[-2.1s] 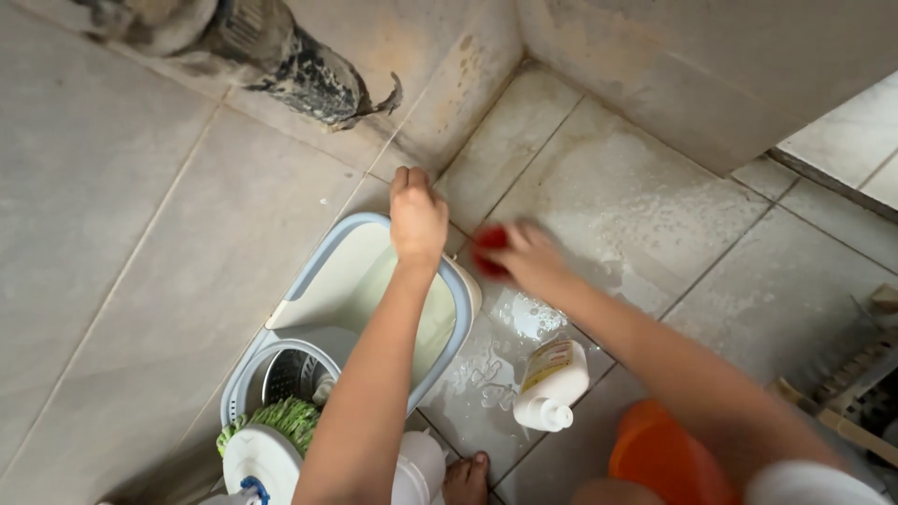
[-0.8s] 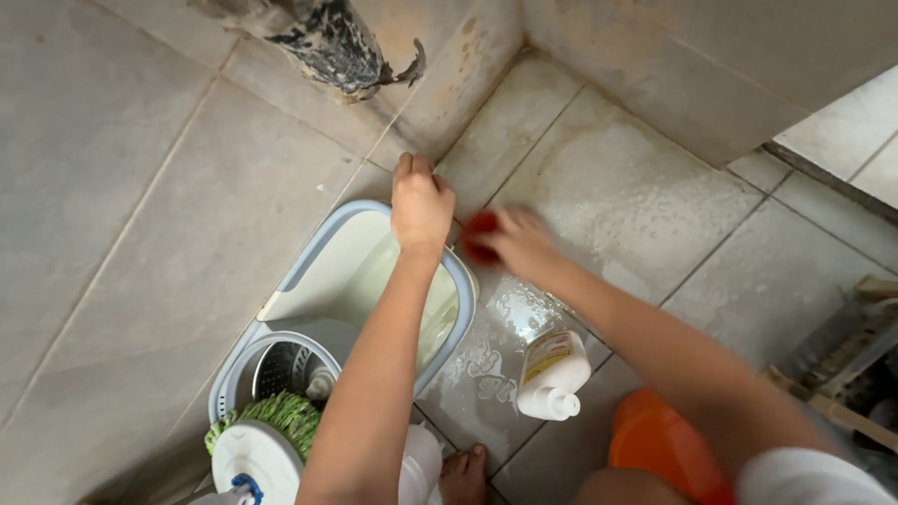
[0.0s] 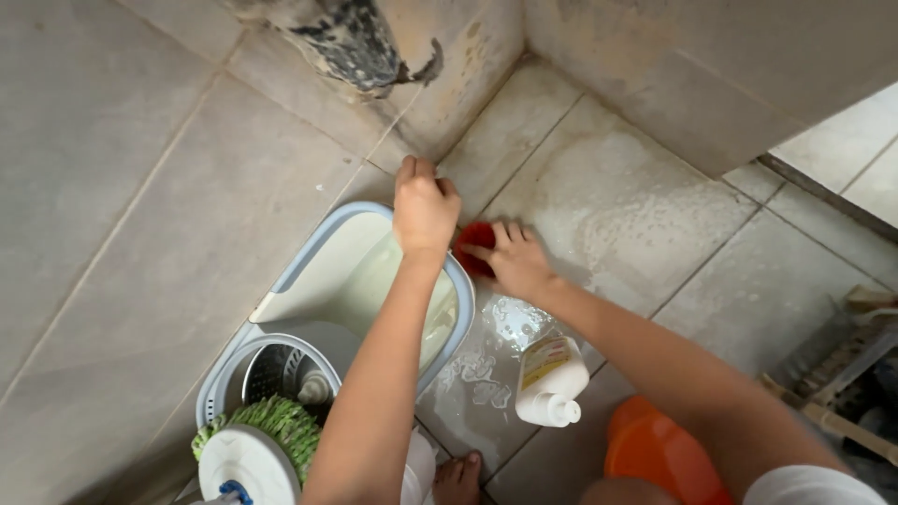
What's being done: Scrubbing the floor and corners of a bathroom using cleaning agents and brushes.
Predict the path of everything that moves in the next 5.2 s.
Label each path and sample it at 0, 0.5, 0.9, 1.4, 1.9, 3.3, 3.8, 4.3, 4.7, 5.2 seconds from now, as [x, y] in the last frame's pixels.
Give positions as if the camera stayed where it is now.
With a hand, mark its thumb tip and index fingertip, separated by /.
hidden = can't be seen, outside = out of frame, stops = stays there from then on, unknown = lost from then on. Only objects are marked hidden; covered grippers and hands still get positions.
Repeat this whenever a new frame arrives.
red scrub brush: [478, 247] [478, 220] [483, 208] [478, 220] [477, 227] [491, 202] [462, 192] [448, 187] [464, 145] [455, 154]
right hand: [476, 268]/[462, 240] [481, 244]/[471, 209] [496, 217]/[503, 187] [483, 236]/[481, 204] [483, 244]/[478, 209] [493, 225]/[494, 189] [473, 204]/[473, 171] [451, 197]/[451, 175] [457, 159]/[469, 136] [457, 169]/[463, 151]

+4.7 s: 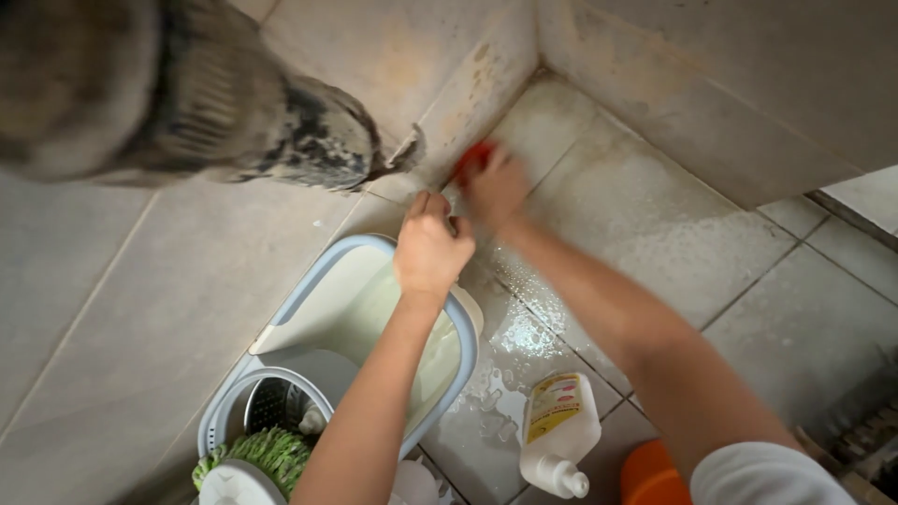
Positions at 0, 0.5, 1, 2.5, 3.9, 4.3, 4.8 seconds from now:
red scrub brush: [476, 163] [465, 172] [527, 292] [498, 269] [564, 317] [557, 315] [503, 267]
white cleaner bottle with yellow label: [558, 431] [558, 431] [558, 431] [558, 431] [558, 431] [572, 444] [501, 415]
left hand: [455, 215]/[448, 214] [452, 205]/[446, 208] [452, 208]/[448, 208] [457, 203]/[450, 202] [500, 237]/[498, 229] [565, 496]/[577, 429] [512, 445]/[490, 413]
right hand: [467, 177]/[482, 153] [467, 188]/[474, 169] [530, 320]/[504, 283] [501, 289]/[486, 266] [572, 350]/[546, 319] [569, 352]/[541, 317] [520, 307]/[498, 272]

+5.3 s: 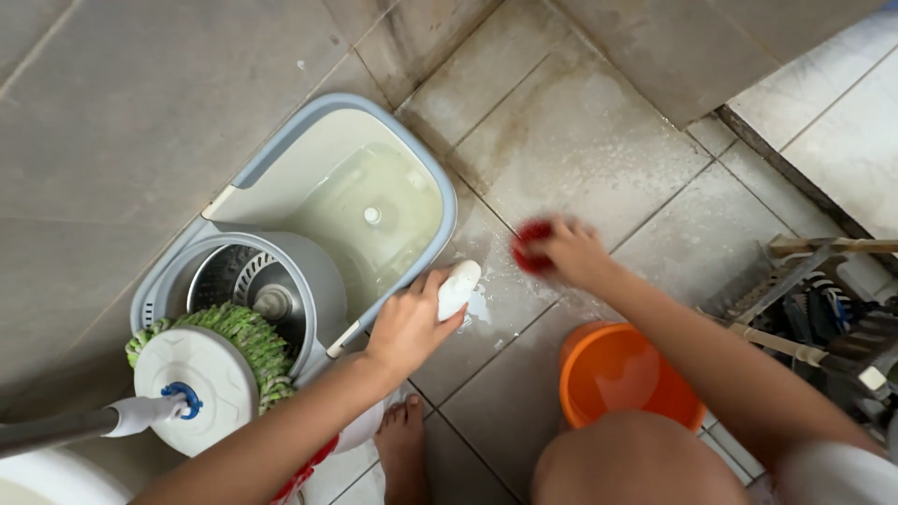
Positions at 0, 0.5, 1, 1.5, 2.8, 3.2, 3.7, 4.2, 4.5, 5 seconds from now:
red scrub brush: [536, 247] [557, 262] [489, 277] [478, 218] [659, 212] [617, 239] [652, 222] [661, 215] [633, 221] [629, 200]
white cleaner bottle with yellow label: [455, 290] [453, 292] [438, 303] [442, 296] [467, 260] stops
left hand: [460, 310]/[444, 273] [456, 316]/[442, 285] [439, 321]/[426, 290] [445, 319]/[437, 283] [482, 280]/[470, 252] [488, 279]/[476, 251] [486, 281]/[473, 255] [494, 286]/[482, 255] [499, 284]/[488, 254] [498, 279]/[483, 247]
right hand: [538, 270]/[520, 246] [563, 288]/[539, 258] [495, 278]/[481, 256] [480, 244]/[465, 218] [631, 246]/[652, 219] [606, 270]/[617, 234] [624, 252]/[607, 234] [629, 255]/[642, 224] [623, 236]/[637, 216] [625, 210]/[645, 188]

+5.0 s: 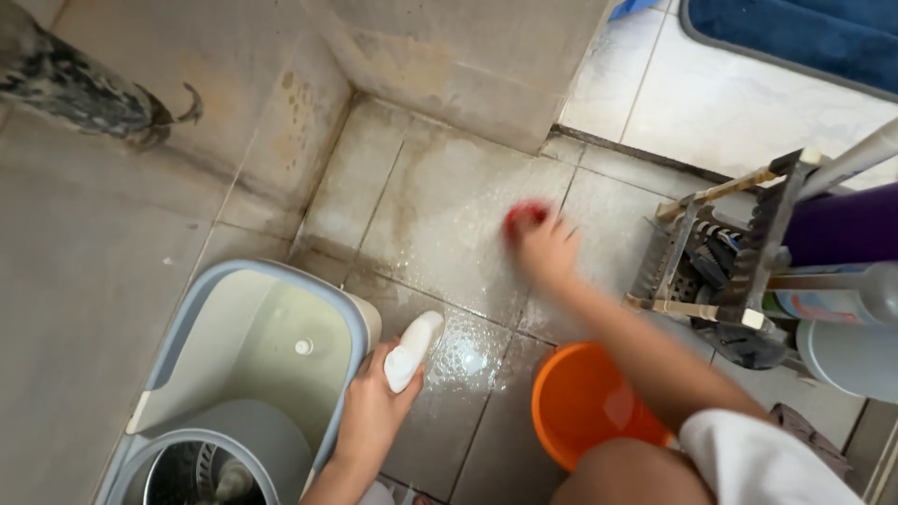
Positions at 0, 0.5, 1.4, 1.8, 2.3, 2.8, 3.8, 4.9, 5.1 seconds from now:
red scrub brush: [528, 224] [519, 227] [537, 177] [397, 229] [401, 178] [385, 136] [518, 244] stops
white cleaner bottle with yellow label: [413, 351] [415, 345] [417, 345] [416, 346] [422, 347] [426, 342] [447, 351] [504, 338] [504, 336]
left hand: [419, 365]/[396, 342] [421, 361]/[399, 337] [423, 366]/[400, 341] [422, 369]/[401, 341] [424, 375]/[403, 343] [429, 376]/[408, 340] [458, 373]/[430, 341] [512, 359]/[492, 326] [512, 358]/[492, 326]
right hand: [529, 234]/[534, 209] [523, 244]/[536, 216] [506, 179]/[521, 154] [398, 226]/[395, 194] [392, 187]/[391, 159] [358, 159]/[365, 128] [521, 272]/[520, 227] [856, 318]/[868, 305] [864, 319]/[876, 310]

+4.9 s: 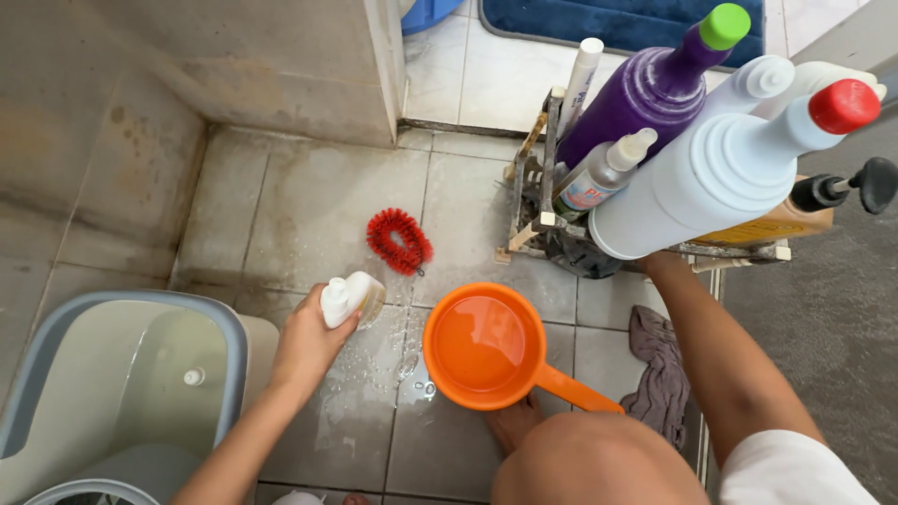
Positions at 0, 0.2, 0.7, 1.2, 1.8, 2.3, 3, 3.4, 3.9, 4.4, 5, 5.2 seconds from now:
white cleaner bottle with yellow label: [351, 300] [350, 299] [345, 296] [334, 301] [290, 310] [260, 302] [258, 305] [261, 285] [204, 237] [197, 237] stops
orange water dipper: [484, 345] [484, 345] [484, 345] [484, 345] [481, 345] [400, 298] [393, 298] stops
blue and white toothbrush: hidden hidden [647, 267] [523, 319] [447, 372] [380, 297] [396, 280] [327, 211] [294, 162] [292, 163] [285, 161] [241, 156]
left hand: [358, 314]/[337, 292] [357, 313]/[337, 292] [356, 308]/[331, 276] [349, 310]/[327, 281] [304, 319]/[280, 294] [276, 308]/[247, 289] [318, 333]/[307, 303] [264, 287]/[216, 266] [204, 225]/[171, 220] [195, 217]/[167, 229] stops
right hand: [633, 232]/[639, 222] [636, 231]/[642, 223] [638, 268]/[643, 270] [567, 308]/[566, 298] [442, 305]/[432, 312] [368, 264]/[362, 278] [414, 291]/[414, 285] [350, 214]/[348, 212] [310, 170]/[317, 177] [300, 171]/[304, 176] [300, 169]/[304, 172] [261, 166]/[267, 172]

